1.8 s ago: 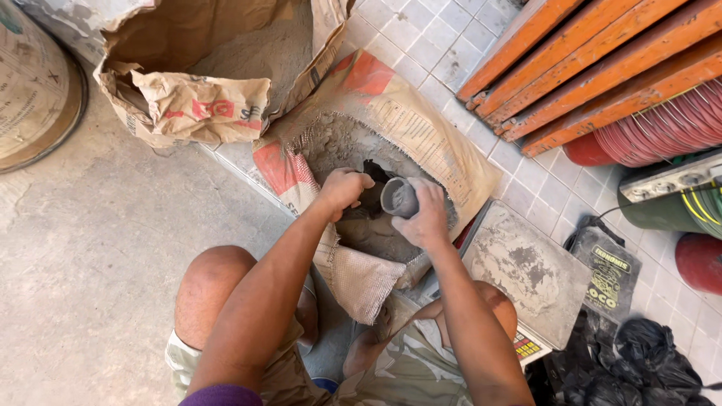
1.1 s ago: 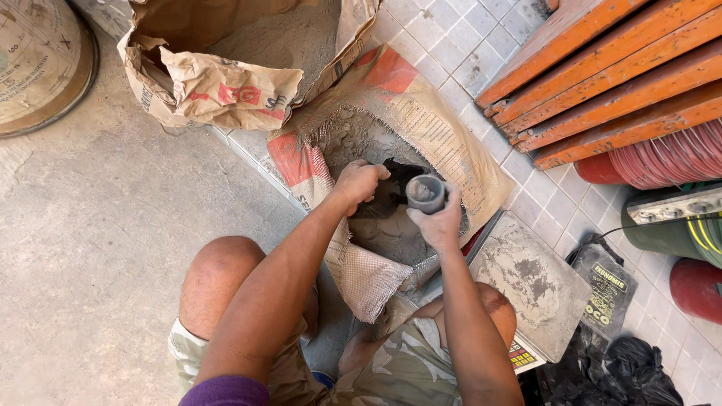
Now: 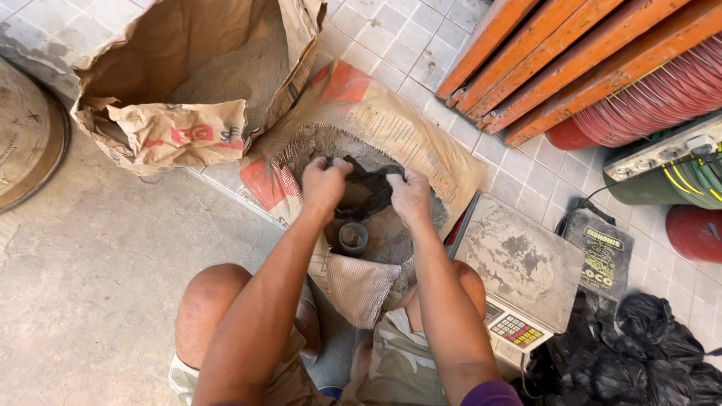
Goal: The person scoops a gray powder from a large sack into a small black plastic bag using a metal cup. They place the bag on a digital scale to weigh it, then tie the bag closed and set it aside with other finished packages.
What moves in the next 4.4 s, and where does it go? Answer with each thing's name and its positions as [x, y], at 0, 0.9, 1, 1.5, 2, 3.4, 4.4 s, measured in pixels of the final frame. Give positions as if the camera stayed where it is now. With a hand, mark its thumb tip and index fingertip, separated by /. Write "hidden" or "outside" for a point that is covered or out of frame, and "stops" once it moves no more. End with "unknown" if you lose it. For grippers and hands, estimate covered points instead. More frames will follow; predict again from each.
black plastic bag of powder: [365, 189] [543, 252] [561, 262] [561, 274] [566, 272] [571, 274] [522, 240]
left hand: [353, 165]/[349, 168] [569, 209]/[555, 209] [579, 229]/[567, 228] [570, 252]/[563, 252] [574, 259]/[565, 254] [585, 276]/[560, 251] [527, 201]/[521, 200]
right hand: [394, 177]/[390, 181] [596, 243]/[590, 251] [604, 258]/[600, 267] [578, 278]/[583, 286] [576, 270]/[582, 276] [585, 268]/[606, 274] [571, 212]/[569, 220]

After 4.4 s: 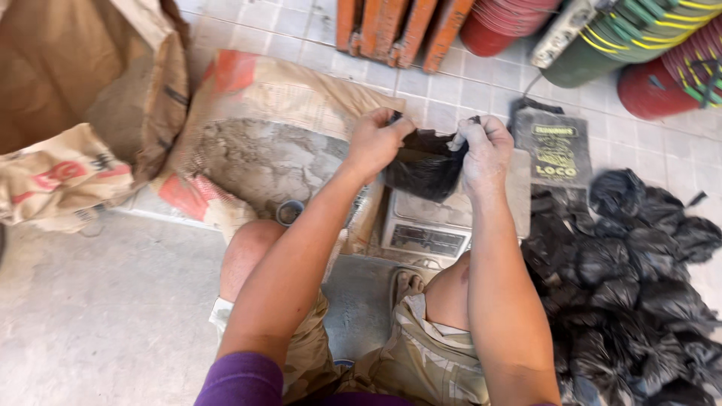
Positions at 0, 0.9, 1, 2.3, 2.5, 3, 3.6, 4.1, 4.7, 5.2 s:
gray scoop cup: [291, 213] [286, 220] [288, 214] [276, 182] [278, 187] [269, 202] [313, 163] [333, 174] [278, 191] [270, 200]
black plastic bag of powder: [424, 165] [237, 169] [246, 168] [252, 178] [245, 185] [244, 194] [256, 190] [255, 191] [243, 188] [236, 193]
left hand: [411, 125]/[407, 126] [226, 115]/[231, 123] [233, 116]/[239, 125] [241, 156]/[262, 169] [238, 168]/[251, 176] [232, 167]/[245, 167] [219, 162]/[234, 163] [228, 160]/[242, 167] [235, 163]/[249, 179] [231, 168]/[241, 181]
right hand: [463, 120]/[463, 129] [276, 239]/[286, 205] [267, 236]/[282, 205] [255, 207]/[251, 183] [270, 202]/[272, 175] [266, 202]/[254, 183] [302, 184]/[300, 156] [329, 186]/[325, 172] [260, 209]/[255, 174] [256, 209]/[253, 188]

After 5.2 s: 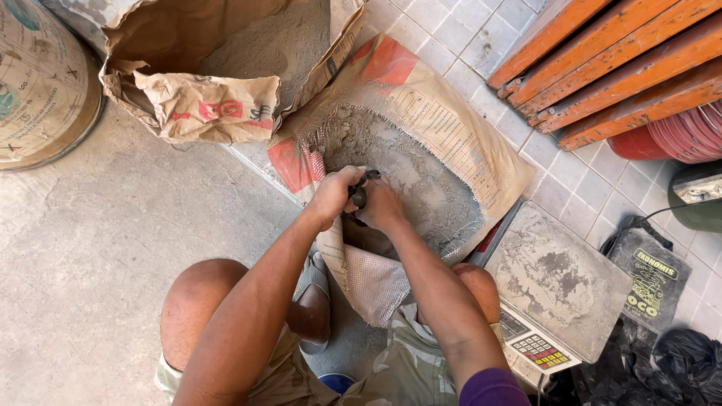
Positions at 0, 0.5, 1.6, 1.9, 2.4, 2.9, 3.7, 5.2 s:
gray scoop cup: [359, 197] [375, 191] [402, 232] stops
black plastic bag of powder: [358, 194] [357, 199] [371, 197] [367, 199] [380, 207] [465, 226] [603, 306] [596, 314]
left hand: [367, 169]/[366, 184] [355, 158]/[354, 169] [370, 162]/[369, 172] [367, 163]/[367, 176] [382, 174]/[372, 173] [473, 176]/[465, 186] [606, 270]/[596, 266] [616, 300]/[627, 298]
right hand: [357, 211]/[361, 187] [368, 217]/[376, 177] [404, 237]/[401, 206] [383, 207]/[380, 197] [407, 191]/[405, 186] [531, 231]/[536, 226] [640, 321]/[669, 310] [627, 294]/[645, 287]

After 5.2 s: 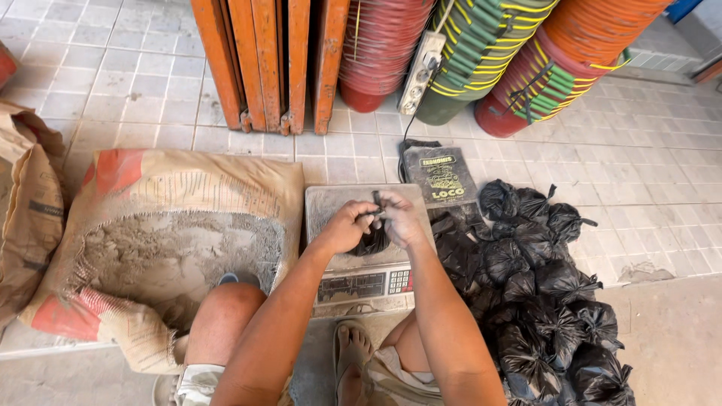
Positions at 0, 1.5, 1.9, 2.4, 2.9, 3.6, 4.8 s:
left hand: [368, 216]/[377, 209] [368, 208]/[370, 209] [355, 202]/[355, 204] [363, 209]/[368, 210] [377, 218]/[382, 216] [368, 224]/[373, 224] [340, 207]/[338, 201]
right hand: [375, 206]/[378, 194] [376, 219]/[372, 217] [375, 242]/[372, 240] [374, 221]/[380, 223] [366, 221]/[366, 220] [377, 231]/[372, 227] [367, 247]/[368, 233]

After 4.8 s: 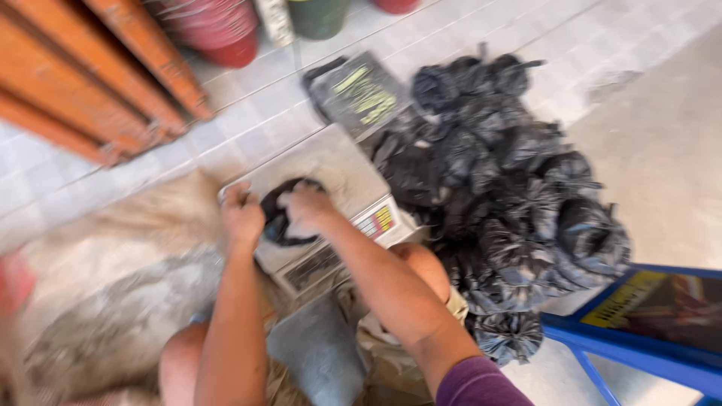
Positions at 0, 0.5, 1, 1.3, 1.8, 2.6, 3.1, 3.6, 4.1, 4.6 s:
black plastic bag of powder: [287, 214] [299, 212] [357, 204] [448, 242] [546, 330] [521, 329] [527, 323] [532, 325] [492, 311] hidden
left hand: [251, 193]/[248, 186] [271, 233]/[256, 220] [345, 171]/[345, 176] [470, 206]/[442, 203] [549, 308]/[521, 291] [504, 343]/[494, 328] [489, 339]/[516, 330] [536, 329]/[524, 325] [527, 309]/[522, 301] [449, 247]/[445, 233]
right hand: [292, 228]/[289, 210] [281, 211]/[279, 204] [369, 197]/[365, 189] [459, 228]/[462, 221] [572, 328]/[567, 321] [548, 314]/[549, 314] [552, 309]/[558, 300] [552, 313]/[555, 301] [554, 298]/[561, 286] [472, 234]/[474, 217]

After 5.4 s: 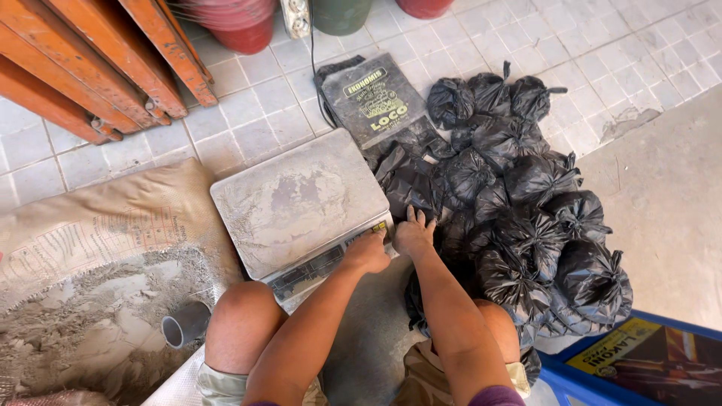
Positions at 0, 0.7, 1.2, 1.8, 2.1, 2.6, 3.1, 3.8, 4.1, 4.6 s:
empty black plastic bag: [411, 192] [442, 179] [460, 145] [496, 220] [487, 223] [429, 253] [433, 270] [446, 251] [487, 213] [493, 227]
empty black plastic bag: hidden hidden hidden [378, 297] [376, 295] [407, 277] [409, 278] [411, 271] [433, 202] [432, 200]
left hand: [390, 255]/[383, 231] [399, 237]/[389, 205] [407, 263]/[392, 212] [387, 302]/[394, 279] [390, 278]/[388, 275] [408, 259]/[403, 262] [412, 265]/[407, 264] [417, 245]/[414, 249] [425, 185]/[424, 188] [439, 230]/[409, 214]
right hand: [398, 237]/[401, 229] [475, 181]/[482, 174] [497, 158]/[519, 139] [544, 204]/[559, 191] [531, 207]/[540, 198] [456, 246]/[451, 235] [456, 264]/[448, 247] [479, 238]/[476, 230] [535, 227]/[531, 213] [551, 218]/[543, 209]

